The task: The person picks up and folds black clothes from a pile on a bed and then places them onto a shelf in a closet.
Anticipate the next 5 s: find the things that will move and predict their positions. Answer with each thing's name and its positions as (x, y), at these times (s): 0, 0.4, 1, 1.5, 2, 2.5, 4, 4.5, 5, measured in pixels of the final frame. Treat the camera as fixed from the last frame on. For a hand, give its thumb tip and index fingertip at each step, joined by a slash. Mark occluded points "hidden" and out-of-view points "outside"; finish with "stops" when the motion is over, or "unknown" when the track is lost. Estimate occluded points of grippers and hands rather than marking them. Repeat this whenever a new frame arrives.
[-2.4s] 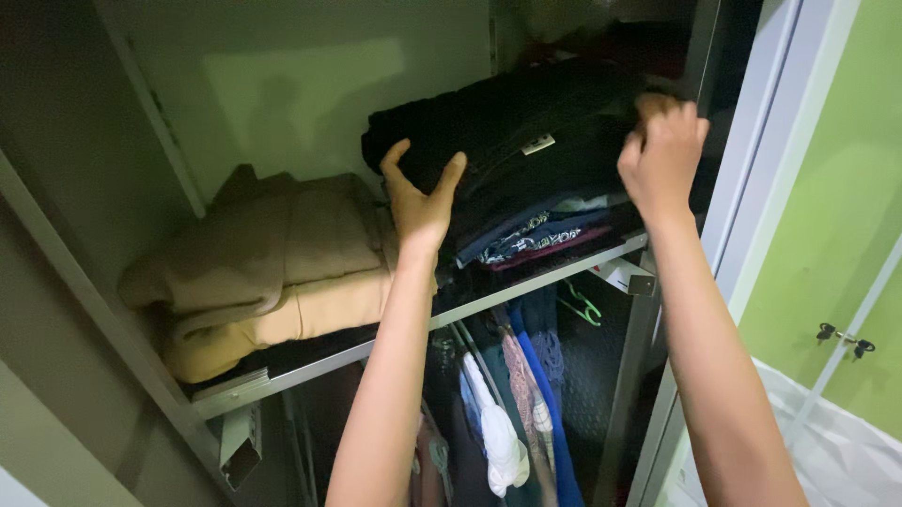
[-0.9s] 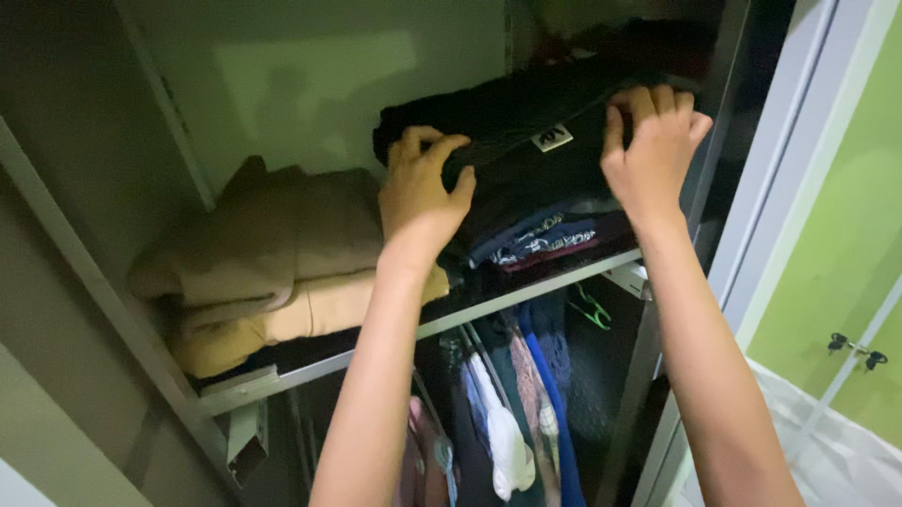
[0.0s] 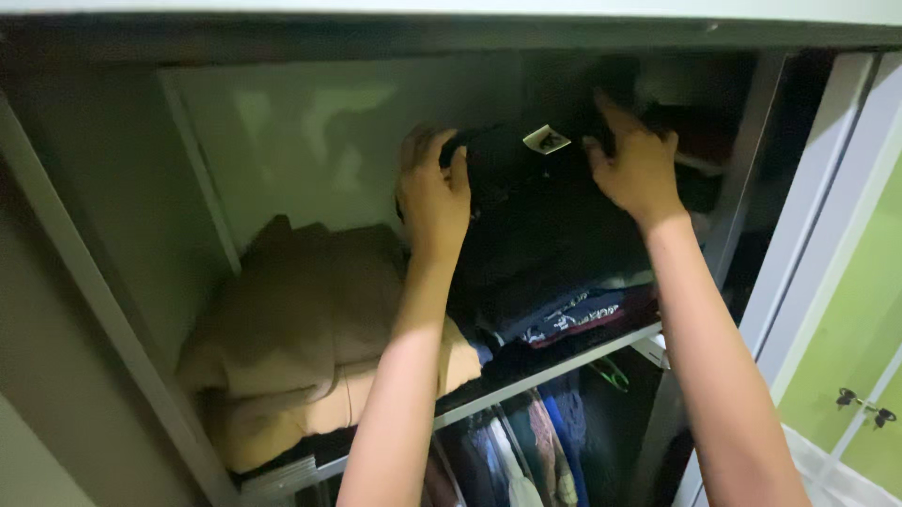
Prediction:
black printed T-shirt: (536, 176) (527, 179) (540, 209) (546, 193) (538, 166) (529, 166) (527, 141) stops
left hand: (459, 146)/(450, 129) (491, 174)/(467, 128) (498, 203)/(490, 191) (503, 200)/(486, 178) (481, 243)/(485, 174) (473, 241)/(487, 192) (507, 311)/(467, 241) (518, 370)/(471, 301) (529, 475)/(475, 405)
right hand: (591, 147)/(601, 97) (566, 149)/(577, 97) (580, 137)/(578, 132) (612, 183)/(594, 156) (633, 180)/(607, 125) (640, 174)/(614, 126) (626, 244)/(628, 187) (637, 282)/(640, 228) (639, 383)/(638, 338)

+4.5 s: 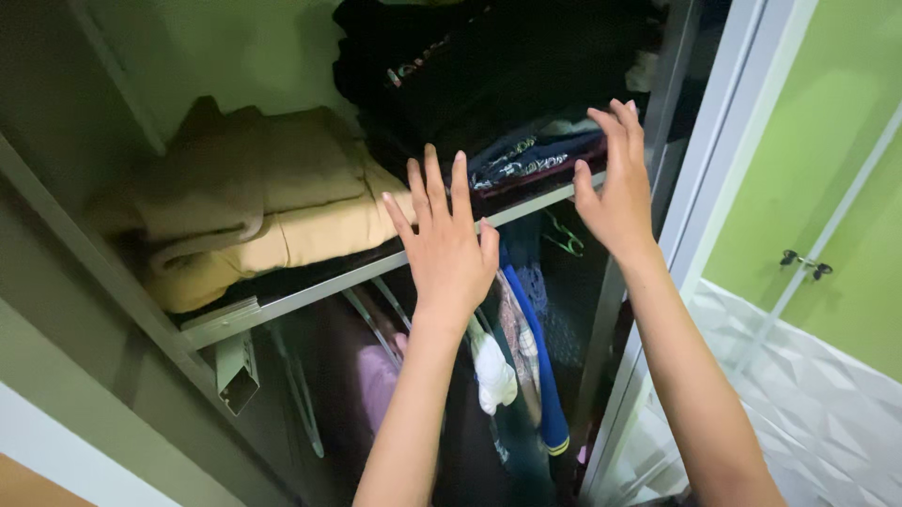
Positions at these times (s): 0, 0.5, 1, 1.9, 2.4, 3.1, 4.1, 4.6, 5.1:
left hand: (484, 225)/(456, 152) (491, 294)/(455, 230) (519, 389)/(494, 322) outside/(578, 441) outside outside outside outside outside
right hand: (583, 166)/(593, 114) (580, 228)/(588, 180) (607, 329)/(625, 288) outside/(716, 484) outside outside outside outside outside

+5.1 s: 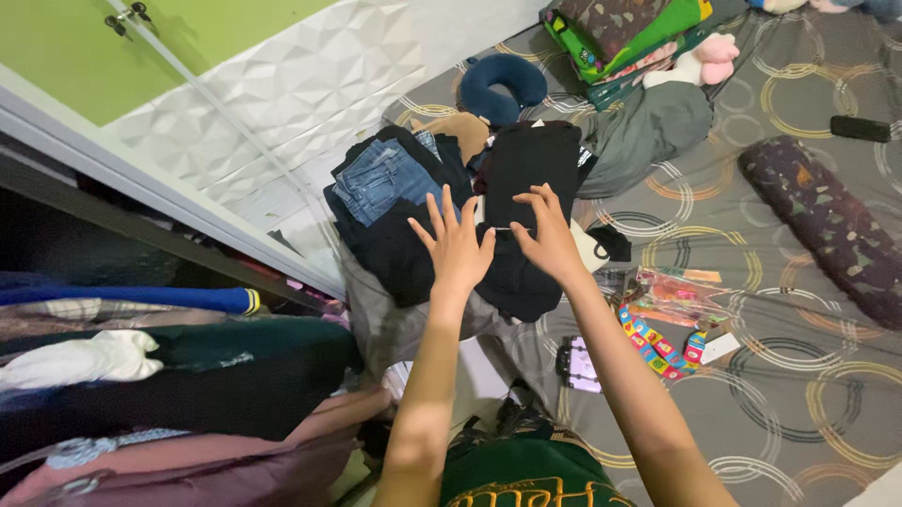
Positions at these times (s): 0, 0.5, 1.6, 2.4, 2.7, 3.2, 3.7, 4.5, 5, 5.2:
black shirt with white label: (533, 169) (533, 169) (533, 169) (533, 169) (533, 169) (533, 169) (517, 167) (513, 140) (510, 129) (510, 121)
left hand: (491, 233)/(472, 200) (501, 222)/(485, 191) (485, 211)/(481, 187) (496, 215)/(494, 194) (497, 216)/(495, 196) (499, 220)/(497, 203) (501, 224)/(499, 207) (530, 207)/(516, 173) (509, 171)/(514, 165) (511, 154)/(510, 149)
right hand: (514, 228)/(518, 200) (527, 218)/(531, 194) (522, 210)/(530, 193) (531, 206)/(538, 193) (534, 209)/(545, 193) (540, 216)/(559, 201) (539, 213)/(556, 204) (521, 184)/(533, 186) (518, 176)/(528, 171) (516, 172)/(525, 167)

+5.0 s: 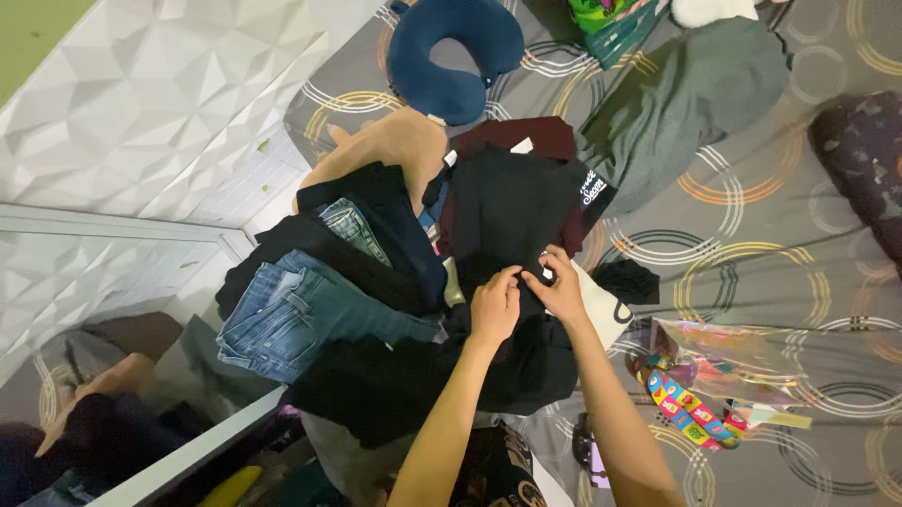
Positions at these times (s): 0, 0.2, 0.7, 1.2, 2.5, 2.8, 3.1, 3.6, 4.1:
black shirt with white label: (507, 225) (507, 226) (504, 243) (492, 270) (437, 389) (405, 453) outside outside outside
left hand: (513, 285)/(518, 269) (515, 277)/(511, 263) (520, 267)/(492, 246) (475, 287)/(474, 280) (394, 408)/(391, 389) (366, 459)/(365, 432) outside/(347, 492) outside outside
right hand: (525, 275)/(540, 265) (523, 278)/(535, 266) (510, 310)/(521, 295) (489, 338)/(486, 327) (506, 308)/(509, 295) (430, 404)/(430, 386) (396, 481)/(383, 470) outside outside

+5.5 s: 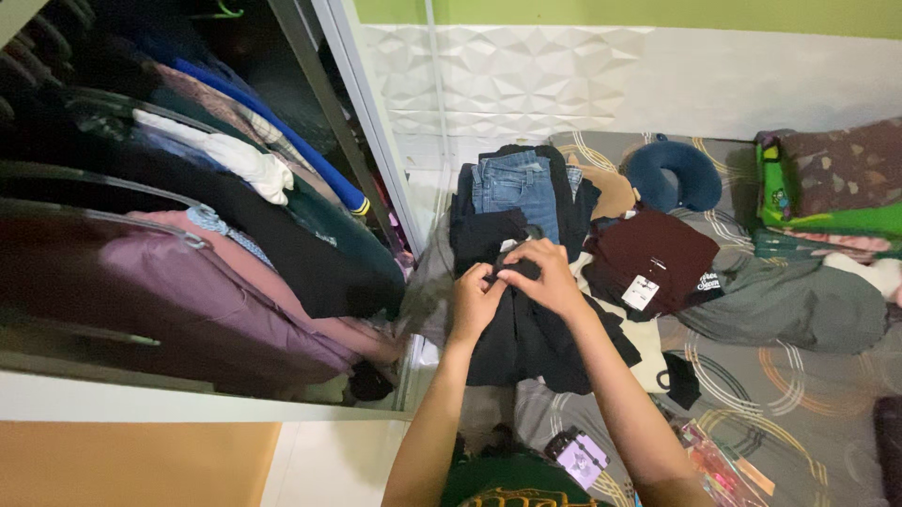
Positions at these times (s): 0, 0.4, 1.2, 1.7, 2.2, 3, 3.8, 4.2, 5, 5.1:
black shirt with white label: (519, 331) (487, 340) (464, 336) (475, 324) (480, 321) (496, 341) (505, 361) (499, 372) (491, 385) (494, 385)
left hand: (507, 278)/(496, 276) (481, 283)/(470, 286) (442, 297)/(432, 276) (445, 309)/(424, 278) (419, 294)/(406, 283) (431, 316)/(432, 300) (461, 331)/(442, 335) (476, 335)/(450, 354) (471, 306)/(479, 335) (470, 311)/(488, 326)
right hand: (504, 277)/(512, 263) (472, 274)/(479, 265) (458, 275)/(458, 271) (496, 257)/(497, 256) (538, 261)/(542, 260) (583, 276)/(586, 271) (590, 286)/(591, 280) (564, 301)/(570, 275) (501, 378)/(508, 340) (505, 359)/(512, 334)

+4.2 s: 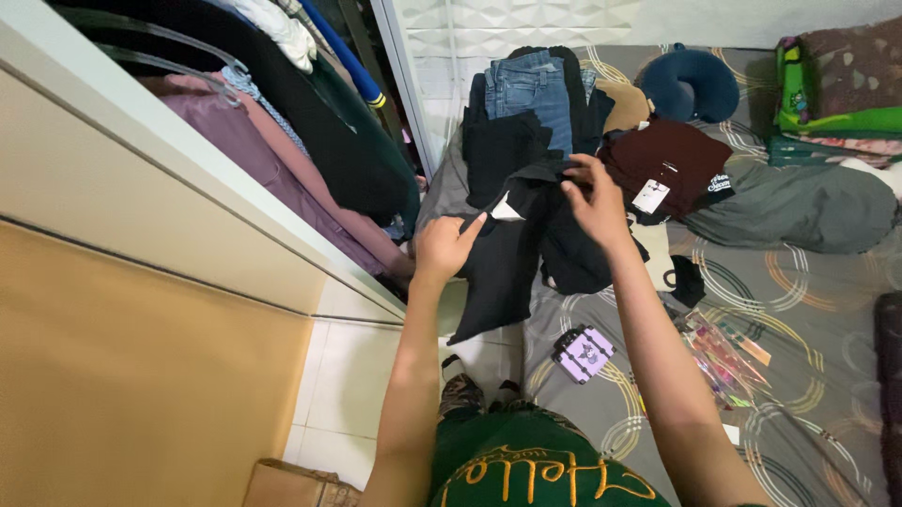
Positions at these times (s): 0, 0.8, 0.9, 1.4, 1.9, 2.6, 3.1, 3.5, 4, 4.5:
black shirt with white label: (503, 253) (496, 263) (499, 263) (497, 260) (534, 260) (510, 249) (521, 242) (524, 226) (516, 217) (523, 196)
left hand: (482, 217)/(458, 239) (477, 193)/(484, 226) (476, 197)/(493, 215) (509, 220)/(484, 217) (512, 253)/(496, 235) (462, 211)/(450, 204) (470, 220)/(449, 209) (432, 182)/(432, 162) (418, 149)/(417, 136) (427, 129)/(422, 119)
right hand: (566, 185)/(573, 159) (506, 249)/(512, 215) (509, 234)/(516, 210) (540, 195)/(535, 185) (558, 182)/(550, 172) (578, 205)/(594, 181) (637, 195)/(637, 180) (627, 187)/(630, 176) (626, 181)/(631, 171) (639, 159)/(653, 159)

